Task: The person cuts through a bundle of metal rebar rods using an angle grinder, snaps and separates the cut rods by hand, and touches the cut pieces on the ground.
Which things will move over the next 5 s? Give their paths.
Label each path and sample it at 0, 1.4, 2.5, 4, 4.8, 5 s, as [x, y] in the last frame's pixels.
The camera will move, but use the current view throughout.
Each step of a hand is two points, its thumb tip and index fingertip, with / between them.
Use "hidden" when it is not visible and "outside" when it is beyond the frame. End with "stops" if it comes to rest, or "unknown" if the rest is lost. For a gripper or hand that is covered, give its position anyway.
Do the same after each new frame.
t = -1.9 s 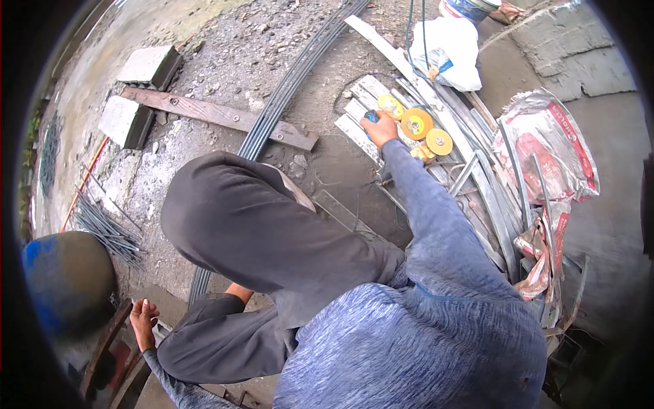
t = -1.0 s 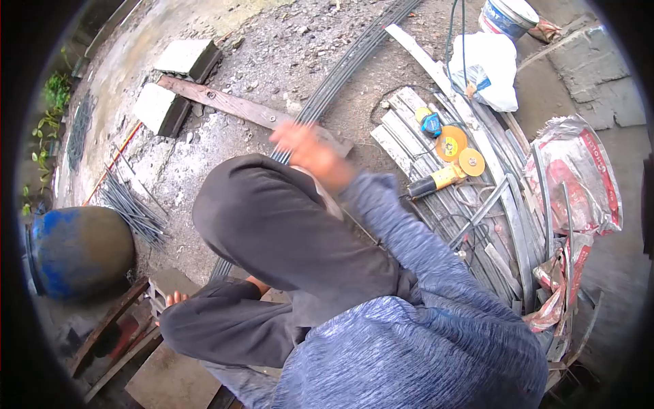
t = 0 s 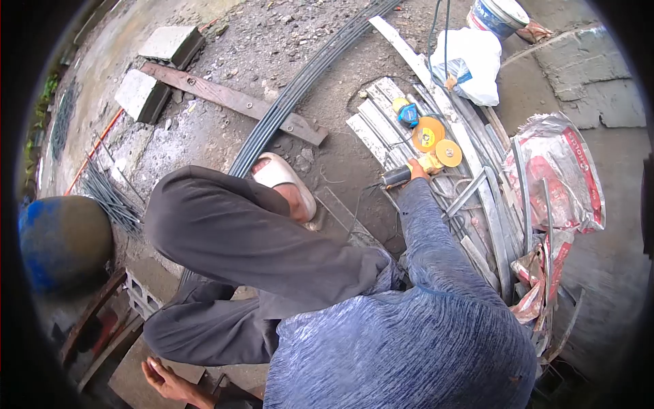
yellow angle grinder: [422, 167] [337, 117] [260, 109] [248, 113] stops
bundle of long rebar rods: [272, 120] [272, 120] [267, 143] [273, 154] stops
left hand: [150, 361]/[142, 361] [342, 199]/[328, 157] [223, 189]/[197, 183] [235, 196]/[223, 185] stops
right hand: [412, 156]/[416, 168] [370, 106]/[357, 109] [299, 133]/[307, 120] [291, 129]/[298, 115] stops

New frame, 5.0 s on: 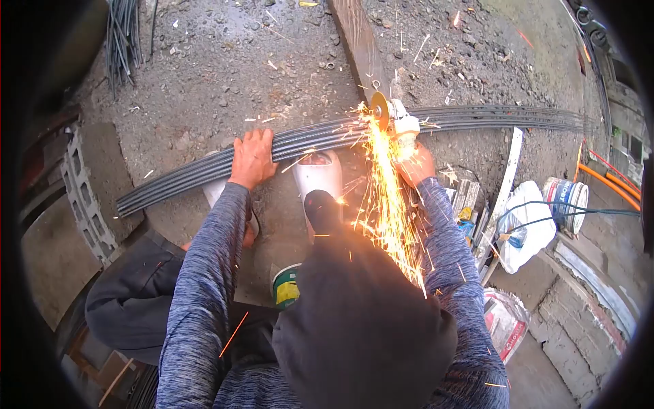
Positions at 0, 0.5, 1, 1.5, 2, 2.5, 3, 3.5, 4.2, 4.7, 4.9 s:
yellow angle grinder: [403, 133] [403, 134] [402, 136] [404, 139] [403, 140] [404, 144] [405, 146] [404, 148] [405, 150] [405, 154] [405, 156]
right hand: [390, 159]/[403, 148] [391, 162]/[402, 149] [392, 163]/[403, 152] [390, 163]/[399, 151] [390, 167]/[402, 159] [389, 168]/[400, 158] [390, 171]/[403, 158] [394, 173]/[404, 163] [393, 175]/[405, 166] [392, 178]/[405, 169] [391, 180]/[405, 171]

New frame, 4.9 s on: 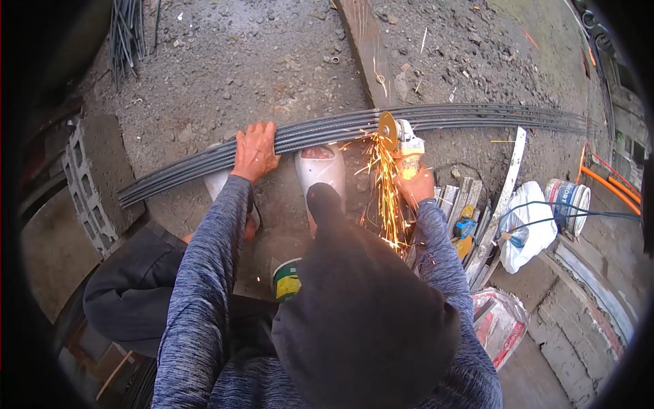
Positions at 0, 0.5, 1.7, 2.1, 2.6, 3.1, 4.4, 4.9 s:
yellow angle grinder: [409, 151] [407, 154] [406, 160] [406, 156] [406, 154] [407, 145] [406, 130] [406, 133]
right hand: [394, 176]/[408, 167] [396, 180]/[408, 170] [397, 178]/[407, 163] [396, 181]/[407, 171] [394, 180]/[406, 168] [393, 170]/[409, 162] [392, 156]/[404, 149] [393, 159]/[404, 150]

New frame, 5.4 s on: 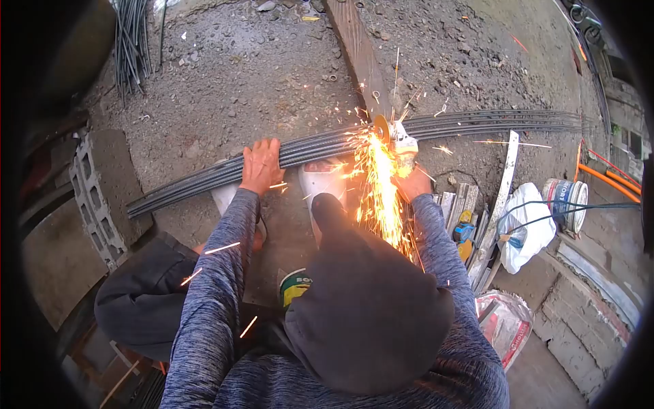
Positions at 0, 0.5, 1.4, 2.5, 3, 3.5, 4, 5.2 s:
yellow angle grinder: [404, 151] [404, 157] [404, 166] [404, 171] [403, 170] [404, 164] [404, 157] [403, 143]
right hand: [393, 177]/[404, 168] [391, 183]/[405, 173] [393, 191]/[407, 180] [395, 195]/[408, 185] [394, 193]/[407, 184] [393, 188]/[406, 177] [392, 180]/[407, 172] [389, 168]/[403, 160]

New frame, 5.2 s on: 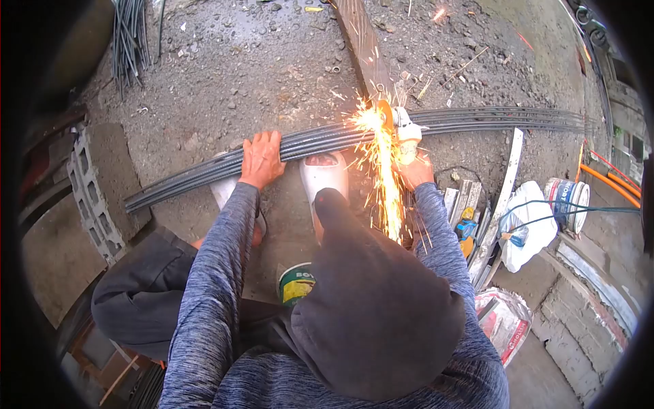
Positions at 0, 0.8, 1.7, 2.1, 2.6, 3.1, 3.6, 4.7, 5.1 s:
yellow angle grinder: [407, 138] [407, 143] [409, 159] [407, 163] [407, 155] [407, 143] [406, 136] [408, 152] [408, 159]
right hand: [393, 163]/[406, 155] [396, 168]/[403, 160] [396, 183]/[408, 175] [396, 188]/[409, 177] [393, 178]/[406, 166] [394, 168]/[406, 162] [392, 160]/[404, 154] [394, 175]/[407, 166] [396, 184]/[409, 174]

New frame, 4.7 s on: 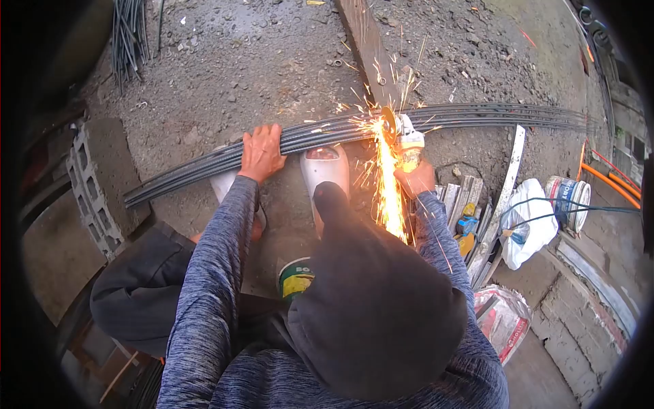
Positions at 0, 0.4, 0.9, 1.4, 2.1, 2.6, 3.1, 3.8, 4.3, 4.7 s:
yellow angle grinder: [410, 146] [410, 154] [408, 159] [410, 144] [409, 131] [409, 134] [409, 142] [410, 154] [408, 162] [410, 147]
right hand: [396, 170]/[408, 161] [397, 178]/[410, 169] [398, 183]/[410, 174] [397, 167]/[409, 161] [391, 155]/[402, 146] [395, 157]/[403, 149] [394, 166]/[410, 160] [396, 178]/[410, 170] [398, 185]/[411, 178] [395, 171]/[408, 164]

